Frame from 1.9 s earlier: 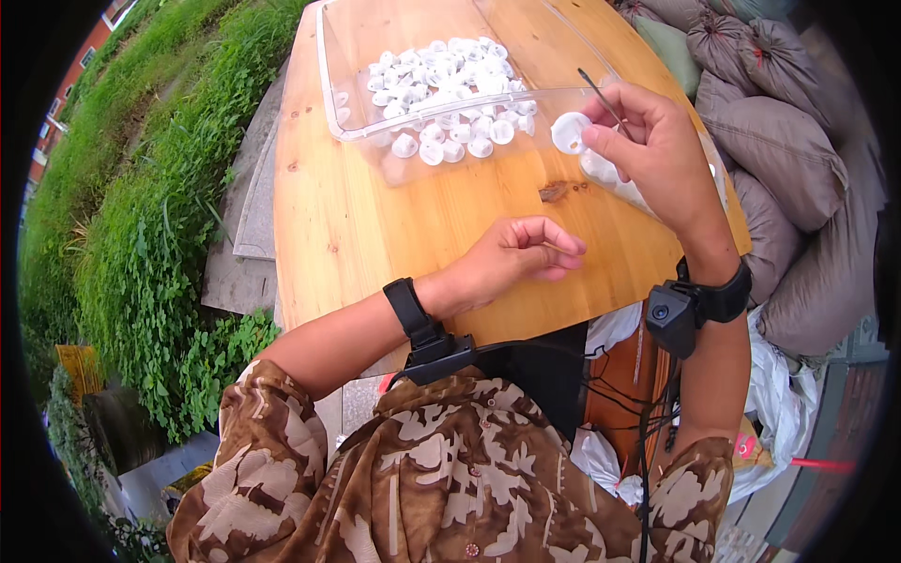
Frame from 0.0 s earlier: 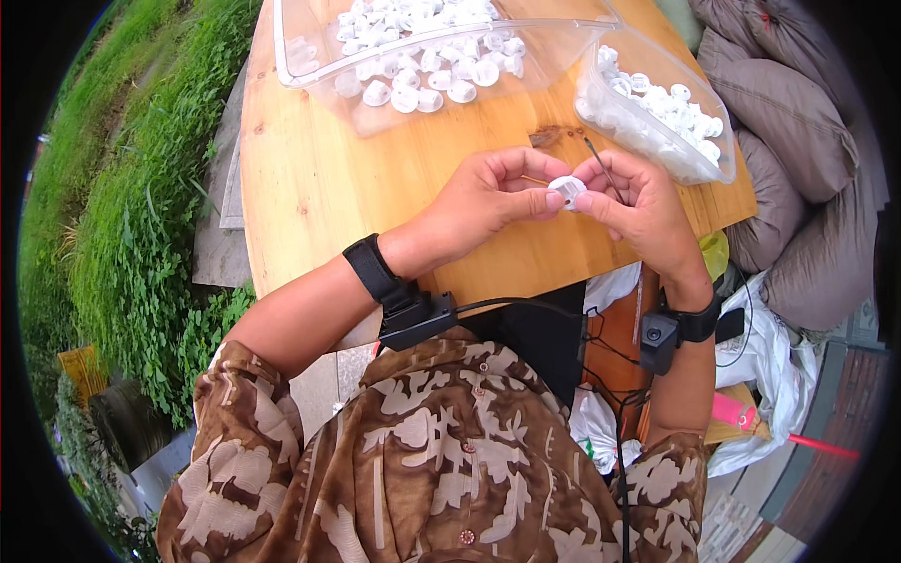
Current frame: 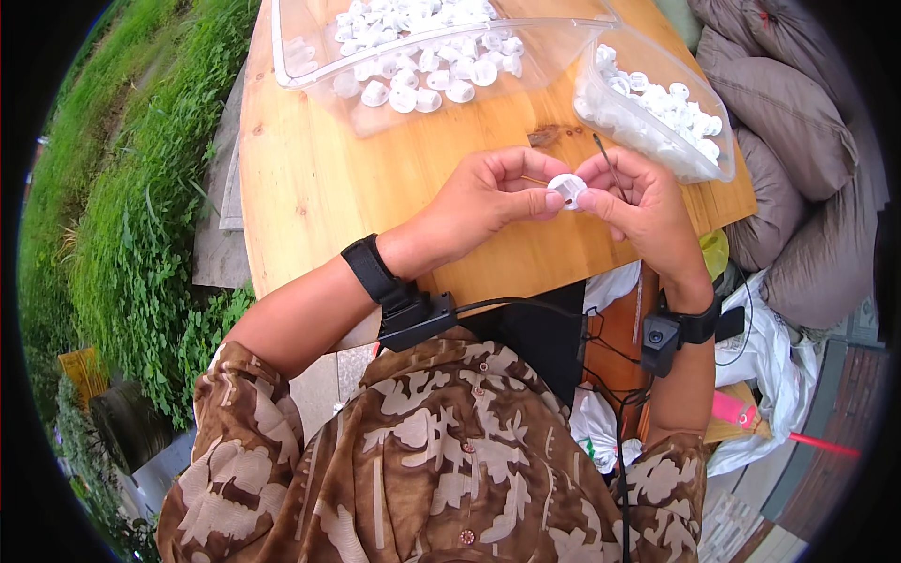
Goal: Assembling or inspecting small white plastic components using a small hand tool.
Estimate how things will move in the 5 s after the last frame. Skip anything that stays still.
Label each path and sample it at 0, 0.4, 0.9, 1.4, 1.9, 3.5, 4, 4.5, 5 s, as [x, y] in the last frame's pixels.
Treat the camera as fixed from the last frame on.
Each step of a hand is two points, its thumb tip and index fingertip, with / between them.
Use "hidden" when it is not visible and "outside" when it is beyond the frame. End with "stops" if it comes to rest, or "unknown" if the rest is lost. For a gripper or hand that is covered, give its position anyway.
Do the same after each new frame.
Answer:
thin metal hand tool: [612, 170] [631, 182] [636, 198] [615, 219] [609, 221] [606, 213] [605, 213] [599, 205] [618, 212]
left hand: [559, 198]/[567, 175] [561, 200]/[571, 181] [565, 207]/[571, 180] [561, 195]/[571, 166] [563, 200]/[571, 166] [568, 209]/[573, 172] [567, 215]/[570, 181] [568, 220]/[571, 189] [565, 207]/[569, 174]
right hand: [580, 193]/[581, 185] [594, 199]/[592, 190] [598, 199]/[597, 187] [614, 233]/[611, 201] [609, 233]/[608, 204] [614, 233]/[611, 201] [615, 234]/[612, 203] [625, 240]/[613, 205] [650, 248]/[633, 209]

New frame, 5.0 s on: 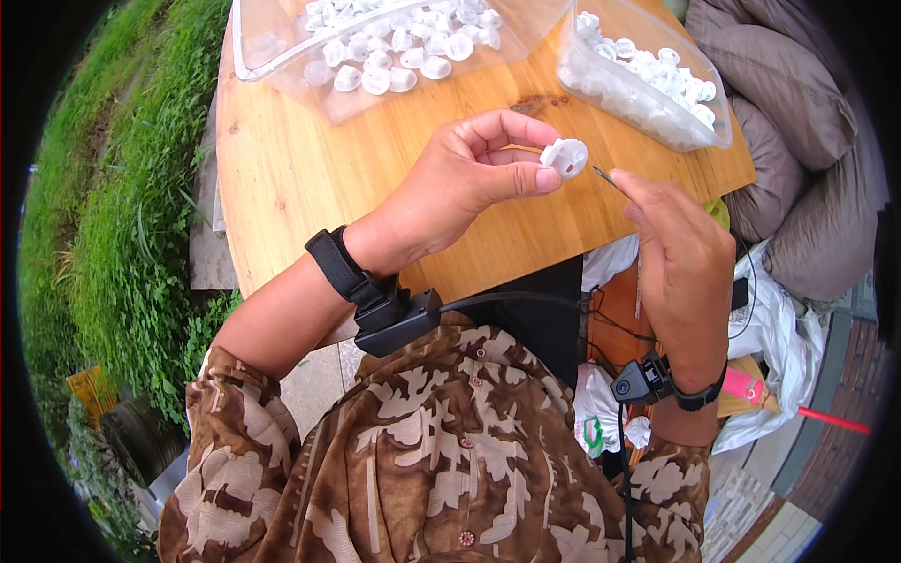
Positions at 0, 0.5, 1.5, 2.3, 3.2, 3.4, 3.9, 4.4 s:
thin metal hand tool: [610, 180] [593, 173] [590, 177] [611, 186] [616, 179] [602, 188] [581, 194] [581, 193]
right hand: [648, 218]/[626, 177] [627, 213]/[607, 169] [634, 221]/[610, 178] [640, 212]/[626, 180] [588, 180]/[585, 163] [604, 198]/[602, 171] [606, 224]/[593, 189] [610, 228]/[594, 191]

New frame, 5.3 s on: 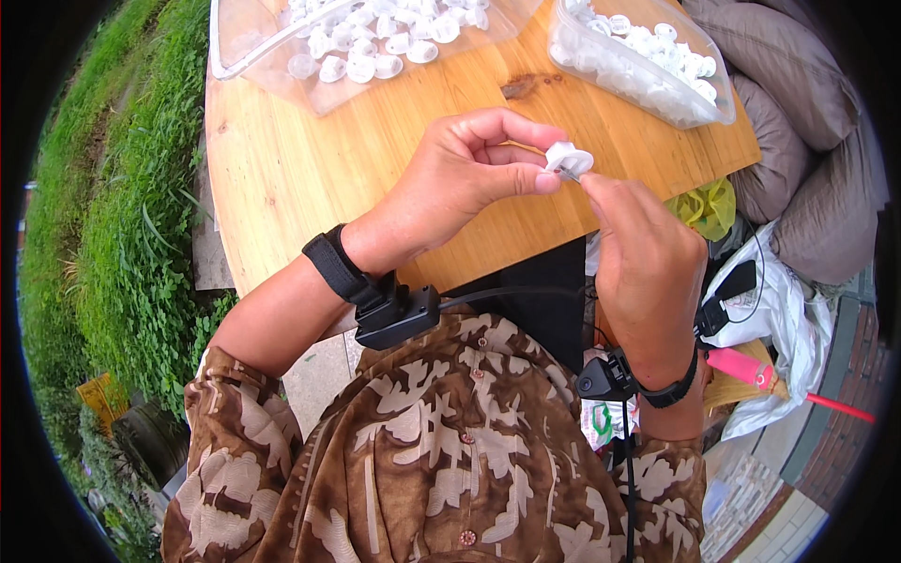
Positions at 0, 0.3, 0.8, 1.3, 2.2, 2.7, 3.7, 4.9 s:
small white plastic cap: [569, 160] [571, 180] [567, 151] [569, 155] [556, 146] [563, 150] [550, 139] [547, 141]
thin metal hand tool: [574, 177] [582, 194] [596, 167] [572, 167] [586, 163] [576, 169] [603, 156] [579, 157]
left hand: [550, 179]/[557, 143] [553, 194]/[562, 162] [548, 171]/[558, 125] [549, 181]/[560, 135] [545, 166]/[553, 129] [545, 173]/[556, 130] [534, 151]/[548, 115] [532, 148]/[551, 113]
right hand: [614, 215]/[601, 192] [619, 209]/[611, 199] [630, 214]/[612, 171] [614, 221]/[588, 169] [630, 219]/[603, 171] [615, 211]/[593, 173] [644, 209]/[623, 163] [622, 207]/[607, 169]

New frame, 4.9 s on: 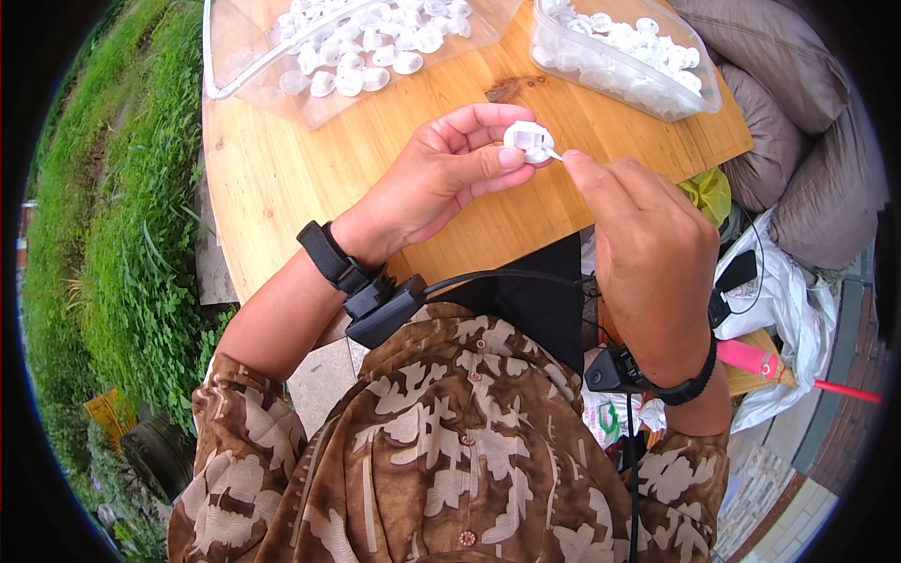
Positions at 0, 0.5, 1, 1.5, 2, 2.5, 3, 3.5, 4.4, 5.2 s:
small white plastic cap: [528, 142] [533, 138] [536, 144] [546, 146] [518, 126] [567, 131] [536, 164] [518, 147] [512, 147] [511, 158]
thin metal hand tool: [558, 156] [557, 150] [552, 152] [561, 158] [573, 126] [628, 115] [586, 160] [608, 145] [589, 73] outside
left hand: [513, 150]/[531, 115] [516, 151]/[528, 114] [520, 156]/[529, 119] [526, 161]/[537, 126] [510, 141]/[518, 111] [563, 136]/[572, 110] [528, 169]/[532, 146] [505, 157]/[516, 124] [503, 163]/[505, 130] [503, 169]/[509, 137]
right hand: [604, 202]/[586, 166] [595, 188]/[594, 173] [589, 192]/[589, 183] [598, 198]/[604, 201] [614, 155]/[605, 142] [622, 130]/[619, 101] [554, 155]/[555, 152] [605, 164]/[596, 136] [615, 101]/[594, 64] outside

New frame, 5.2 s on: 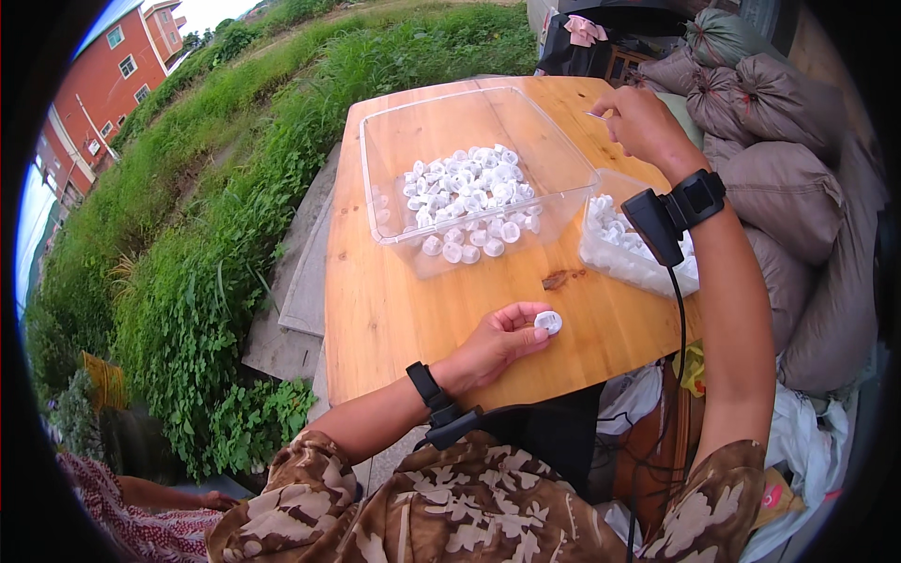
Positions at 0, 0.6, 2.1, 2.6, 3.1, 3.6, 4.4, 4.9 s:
thin metal hand tool: [598, 117] [577, 337] [560, 329] [560, 328] [563, 331] stops
right hand: [621, 120]/[606, 114] [594, 358]/[585, 334] [584, 360]/[574, 335] [583, 364]/[574, 333] [586, 365]/[577, 338] [585, 365]/[575, 337] [584, 367]/[578, 340] [583, 368]/[580, 352]

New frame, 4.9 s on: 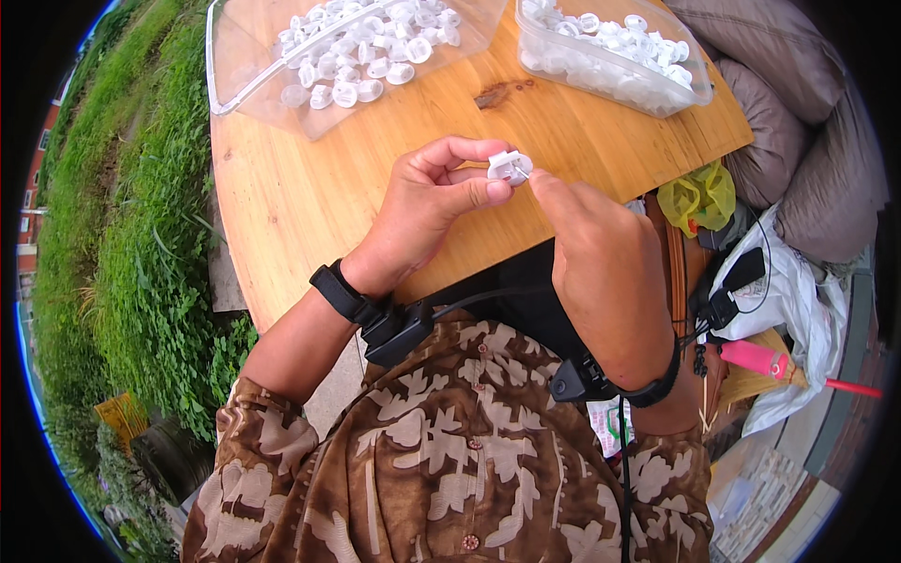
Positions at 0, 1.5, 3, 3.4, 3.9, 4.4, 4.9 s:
thin metal hand tool: [525, 173] [529, 169] [518, 185] [534, 181] [525, 178] [519, 189] [574, 166]
right hand: [563, 218]/[554, 194] [571, 216]/[551, 174] [559, 222]/[538, 185] [578, 225]/[552, 183] [567, 219]/[549, 182] [554, 218]/[544, 187] [586, 187]/[579, 148]

